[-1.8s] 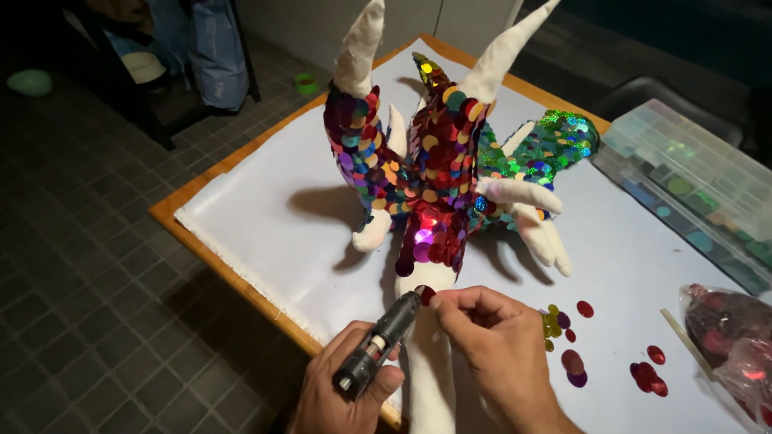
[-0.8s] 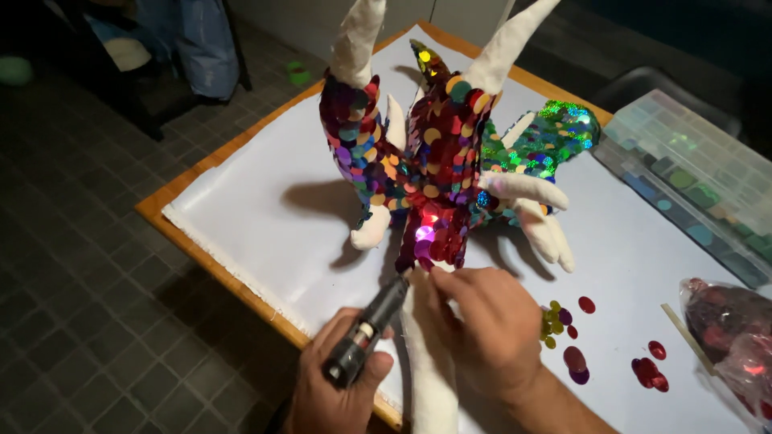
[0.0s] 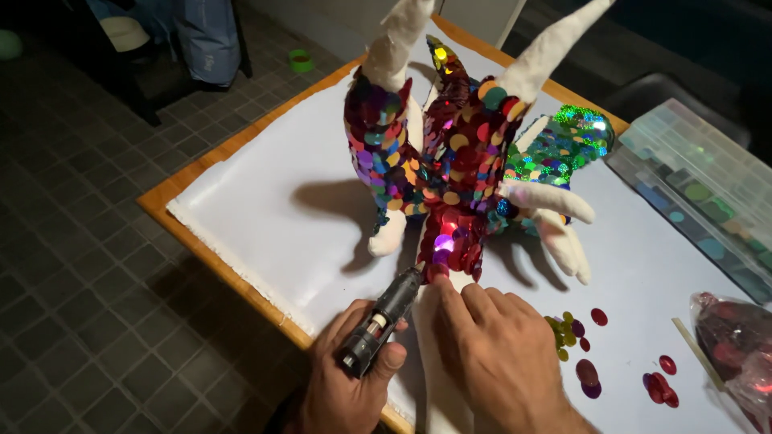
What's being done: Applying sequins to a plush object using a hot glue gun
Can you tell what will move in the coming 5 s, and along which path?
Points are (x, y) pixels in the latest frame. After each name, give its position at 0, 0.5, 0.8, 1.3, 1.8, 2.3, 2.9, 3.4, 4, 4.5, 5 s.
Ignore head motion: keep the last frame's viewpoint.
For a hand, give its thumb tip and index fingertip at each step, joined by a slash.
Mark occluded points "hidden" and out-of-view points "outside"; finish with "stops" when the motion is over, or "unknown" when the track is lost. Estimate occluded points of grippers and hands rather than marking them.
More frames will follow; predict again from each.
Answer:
black hot glue gun: (380, 322) (463, 384) (410, 351) (434, 358) (422, 366) (436, 387) (436, 371) (454, 388) (453, 379) (447, 377) (432, 369)
small bunch of red and purple sequins: (659, 388) (659, 386) (659, 385) (546, 404) (558, 418) stops
red sequin: hidden hidden hidden hidden hidden hidden (516, 314) (504, 309) (492, 317) (490, 314) (492, 293)
left hand: (399, 353)/(404, 329) (484, 418)/(468, 388) (411, 364)/(431, 374) (455, 395)/(449, 381) (452, 408)/(442, 375) (458, 427)/(452, 384) (456, 414)/(454, 374) outside/(462, 386) (482, 424)/(452, 383) (475, 418)/(448, 377) (454, 402)/(430, 380)
right hand: (455, 318)/(440, 275) (609, 356)/(607, 317) (682, 425)/(673, 358) outside/(570, 387) outside/(596, 404) (537, 401)/(543, 410) (522, 304)/(506, 305) (515, 310)/(511, 323) (504, 317)/(497, 333) (504, 315)/(495, 328) (507, 299)/(496, 302)

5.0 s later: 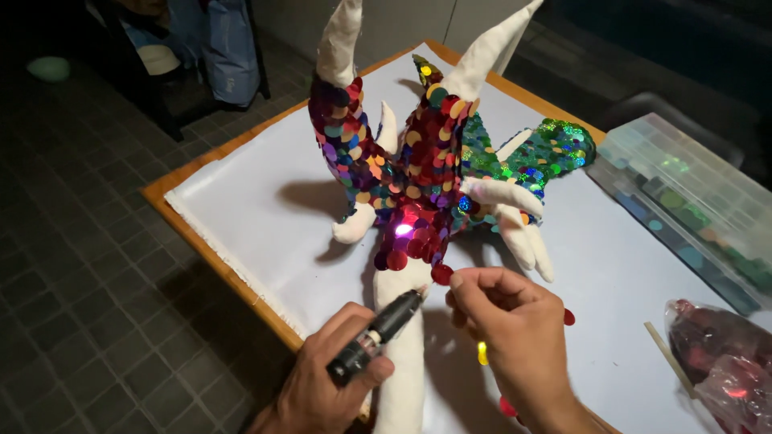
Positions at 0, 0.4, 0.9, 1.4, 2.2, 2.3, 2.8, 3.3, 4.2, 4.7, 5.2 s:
black hot glue gun: (375, 336) (346, 327) (344, 328) (353, 330) (355, 330) (353, 333) (358, 333) (362, 333) (365, 335) (371, 335) (377, 339)
red sequin: (443, 275) (403, 258) (401, 265) (402, 262) hidden hidden hidden hidden hidden hidden hidden
red sequin: hidden hidden hidden hidden (508, 401) (507, 402) (508, 404) (505, 414) (502, 379) (435, 285) (425, 295)
left hand: (385, 360)/(379, 353) (347, 356)/(367, 341) (345, 358)/(366, 339) (353, 362)/(371, 337) (370, 357)/(379, 339) (368, 361)/(378, 339) (372, 358)/(383, 339) (375, 363)/(384, 337) (374, 370)/(385, 339) (379, 368)/(386, 342) (388, 373)/(386, 354)
right hand: (455, 281)/(447, 284) (402, 275)/(413, 273) (400, 285)/(403, 272) (417, 292)/(406, 265) (514, 431)/(511, 388) (503, 424)/(504, 388) (513, 422)/(510, 398) (526, 423)/(516, 414) (504, 385)/(496, 379) (443, 285)/(440, 293) (437, 296)/(429, 306)

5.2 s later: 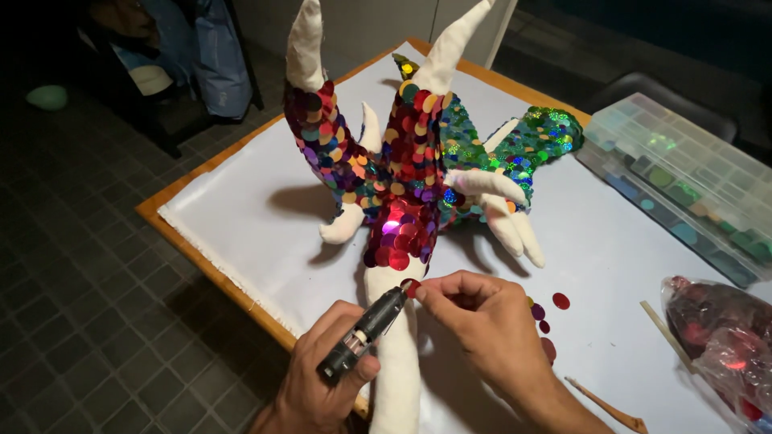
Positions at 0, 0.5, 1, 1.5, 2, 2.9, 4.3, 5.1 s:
black hot glue gun: (362, 334) (362, 335) (349, 330) (345, 330) (343, 329) (345, 329) (350, 329) (357, 330)
red sequin: (410, 288) (413, 283) (415, 254) (402, 257) (405, 257) hidden hidden hidden
left hand: (371, 365)/(375, 349) (370, 363)/(368, 356) (353, 357)/(366, 344) (349, 356)/(364, 344) (349, 353)/(364, 343) (355, 355)/(369, 331) (368, 353)/(376, 333) (367, 356)/(378, 335)
right hand: (422, 288)/(415, 299) (423, 284)/(418, 289) (417, 260)/(425, 262) (397, 268)/(408, 265) (407, 285)/(404, 257) (550, 251)/(541, 221) (542, 419)/(550, 406) (470, 323)/(473, 316)

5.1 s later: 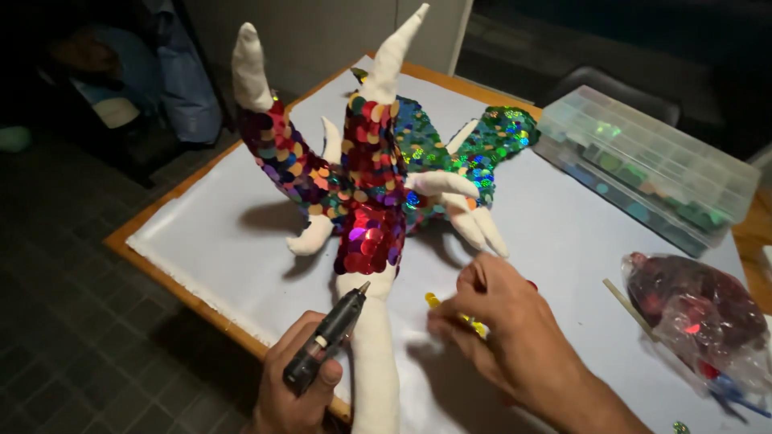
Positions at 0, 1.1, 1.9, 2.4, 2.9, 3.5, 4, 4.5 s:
black hot glue gun: (324, 340) (337, 345) (339, 346) (329, 339) (327, 338) (328, 336) (316, 338) (244, 371)
red sequin: hidden (390, 295) (387, 287) (397, 263) (385, 265) (389, 264) hidden hidden
left hand: (332, 364)/(349, 343) (345, 375)/(350, 352) (349, 371)/(344, 365) (336, 362)/(344, 353) (337, 359)/(347, 352) (340, 360)/(352, 341) (336, 359)/(343, 338) (233, 383)/(259, 385)
right hand: (433, 321)/(436, 314) (397, 291)/(393, 303) (396, 287)/(389, 293) (406, 267)/(402, 267) (386, 273)/(388, 267) (418, 292)/(387, 263) (537, 263)/(509, 237) (503, 418)/(498, 378)

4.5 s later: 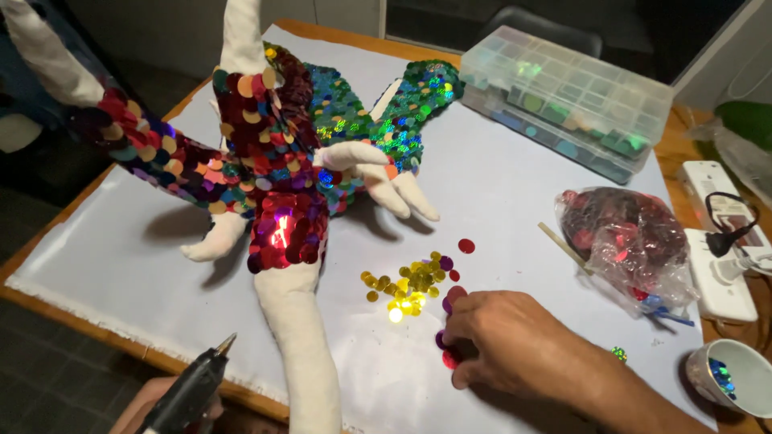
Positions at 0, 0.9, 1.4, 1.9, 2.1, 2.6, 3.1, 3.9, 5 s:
black hot glue gun: (187, 393) (218, 401) (219, 388) (233, 384) (231, 388) (246, 369) (268, 358) (273, 354) (244, 325)
red sequin: (450, 359) hidden hidden (391, 419) (363, 359) (294, 291) (302, 290) (315, 272) (290, 329)
left hand: (174, 409)/(209, 402) (228, 407)/(250, 394) (241, 409)/(252, 379) (251, 393)/(267, 376) (239, 413)/(271, 373) (242, 400)/(288, 352) (276, 380)/(285, 369) (284, 371)/(287, 365) (296, 329)/(283, 331)

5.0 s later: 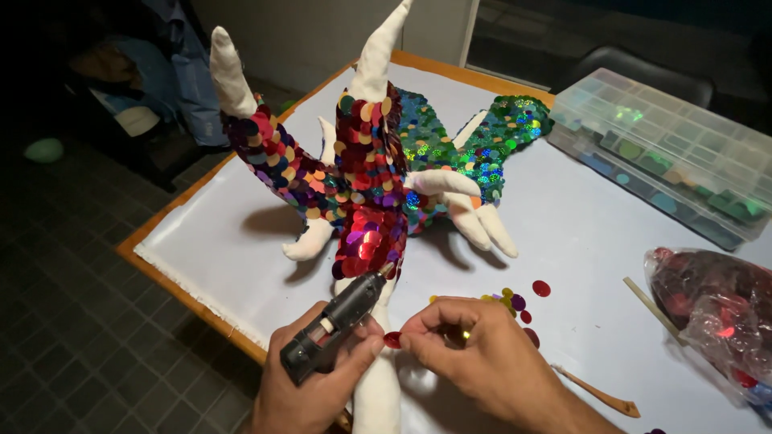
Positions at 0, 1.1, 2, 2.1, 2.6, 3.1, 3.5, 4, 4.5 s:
black hot glue gun: (334, 325) (353, 363) (353, 360) (354, 359) (340, 350) (333, 351) stops
red sequin: (393, 340) (413, 307) (408, 308) (408, 307) (426, 285) (403, 272) (401, 271) (398, 271) (394, 275)
left hand: (380, 339)/(368, 338) (368, 384)/(368, 361) (369, 379)/(366, 363) (370, 378)/(364, 364) (354, 370)/(361, 341) (350, 370)/(360, 342) (347, 368)/(352, 337) (347, 364)/(352, 339) (353, 370)/(352, 336)
right hand: (408, 335)/(407, 351) (425, 304)/(419, 315) (419, 305)/(414, 314) (419, 306)/(414, 314) (434, 287)/(430, 291) (409, 277)/(410, 281) (398, 278)/(399, 274) (433, 298)/(397, 273) (436, 312)/(392, 276)

